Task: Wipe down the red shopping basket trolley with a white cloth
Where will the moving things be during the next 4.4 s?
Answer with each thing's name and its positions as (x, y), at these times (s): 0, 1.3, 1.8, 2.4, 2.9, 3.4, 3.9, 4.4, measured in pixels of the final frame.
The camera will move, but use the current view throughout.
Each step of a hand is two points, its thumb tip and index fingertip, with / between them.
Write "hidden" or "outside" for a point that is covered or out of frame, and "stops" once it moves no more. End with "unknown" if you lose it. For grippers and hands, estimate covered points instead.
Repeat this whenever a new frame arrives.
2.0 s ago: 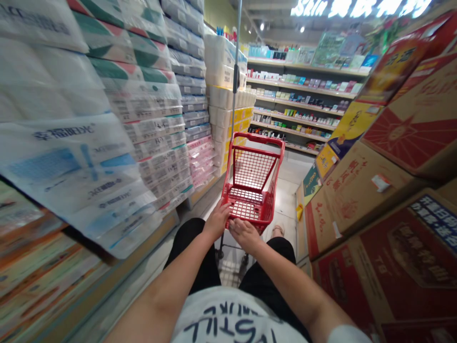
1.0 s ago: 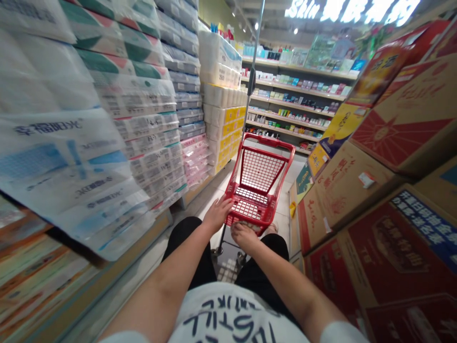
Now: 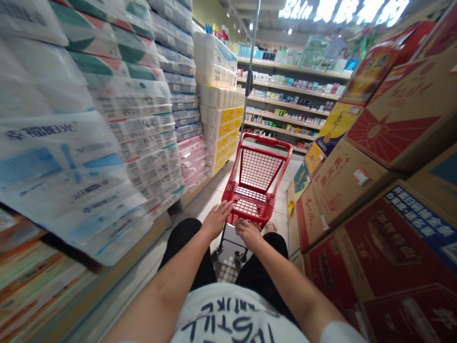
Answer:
left hand: (221, 217)/(234, 206) (230, 217)/(240, 208) (225, 216)/(235, 208) (216, 214)/(225, 205) (215, 215)/(225, 205) (216, 215)/(225, 205) (216, 216)/(224, 205) (216, 218)/(228, 203)
right hand: (236, 230)/(233, 229) (239, 230)/(237, 229) (240, 229)/(237, 228) (233, 231)/(231, 230) (226, 229)/(223, 224) (229, 230)/(227, 228) (227, 228)/(224, 224) (228, 227)/(225, 222)

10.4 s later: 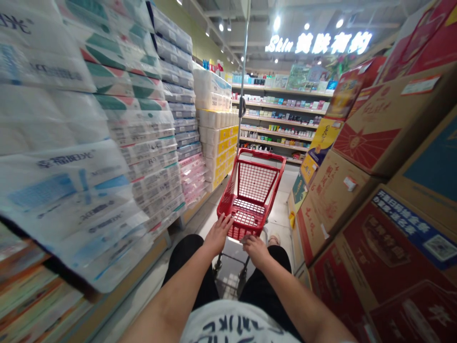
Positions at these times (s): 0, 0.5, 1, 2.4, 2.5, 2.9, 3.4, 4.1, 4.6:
white cloth: (243, 240) (237, 233) hidden (242, 245) (242, 245) (236, 235) (238, 243) (244, 244) (238, 240)
left hand: (220, 235)/(233, 219) (220, 236)/(234, 219) (220, 235)/(233, 219) (220, 236)/(234, 219) (220, 236)/(234, 219) (220, 237)/(233, 220) (220, 237)/(234, 219) (220, 238)/(234, 220) (236, 235)/(239, 221)
right hand: (243, 247)/(242, 246) (239, 243)/(237, 241) (233, 240)/(232, 238) (240, 249)/(240, 251) (240, 249)/(240, 250) (237, 243)/(235, 241) (244, 249)/(237, 245) (244, 251)/(241, 251) (242, 243)/(236, 229)

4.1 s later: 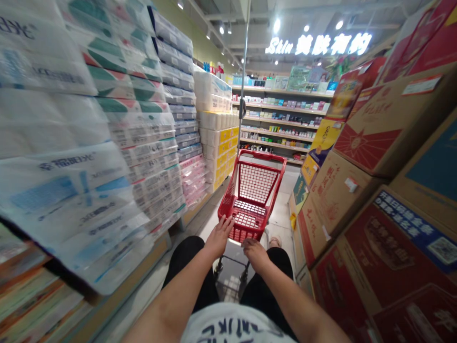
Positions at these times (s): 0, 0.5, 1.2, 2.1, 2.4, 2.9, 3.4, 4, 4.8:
white cloth: (244, 245) (238, 242) (241, 240) (235, 236) (233, 236) (234, 237) (232, 241) (230, 237) (230, 242)
left hand: (220, 239)/(234, 221) (236, 236)/(239, 222) (241, 239)/(241, 222) (227, 239)/(234, 233) (227, 240)/(235, 231) (230, 240)/(235, 231) (227, 242)/(228, 231) (226, 249)/(231, 233) (228, 248)/(233, 234)
right hand: (244, 252)/(241, 252) (242, 244)/(236, 230) (243, 236)/(238, 224) (245, 238)/(242, 223) (246, 238)/(243, 224) (250, 240)/(246, 226) stops

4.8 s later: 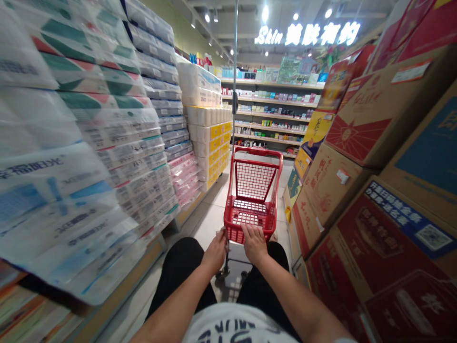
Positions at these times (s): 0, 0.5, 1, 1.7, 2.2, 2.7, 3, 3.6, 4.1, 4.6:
red shopping basket trolley: (253, 200) (252, 200) (250, 201) (247, 200) (247, 201) (248, 201) (248, 202) (245, 199) stops
white cloth: (225, 241) (226, 243) (236, 248) (231, 242) (233, 246) (239, 249) (243, 236) (239, 233) (235, 230) (234, 230)
left hand: (222, 248)/(228, 233) (224, 254)/(230, 240) (230, 248)/(236, 240) (226, 246)/(232, 234) (229, 242)/(234, 239) (236, 238)/(244, 235) (237, 232)/(244, 224) (230, 233)/(238, 223) (227, 230)/(233, 223) (224, 228)/(232, 223)
right hand: (246, 239)/(241, 225) (245, 239)/(241, 224) (243, 242)/(240, 225) (236, 242)/(233, 222) (238, 244)/(233, 222) (246, 249)/(237, 234) (248, 234)/(242, 222) (245, 235)/(236, 225) (241, 227)/(236, 213) unknown

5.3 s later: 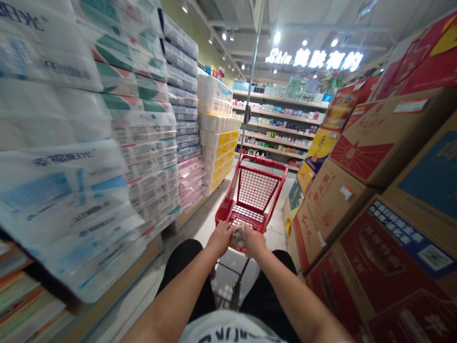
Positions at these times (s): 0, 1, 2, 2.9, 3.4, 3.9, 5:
white cloth: (238, 236) (236, 235) (237, 236) (240, 243) (245, 225) hidden (250, 231)
right hand: (241, 232)/(241, 228) (242, 233)/(238, 221) (241, 238)/(242, 236) (243, 233)/(240, 229) (248, 224)/(243, 220) unknown

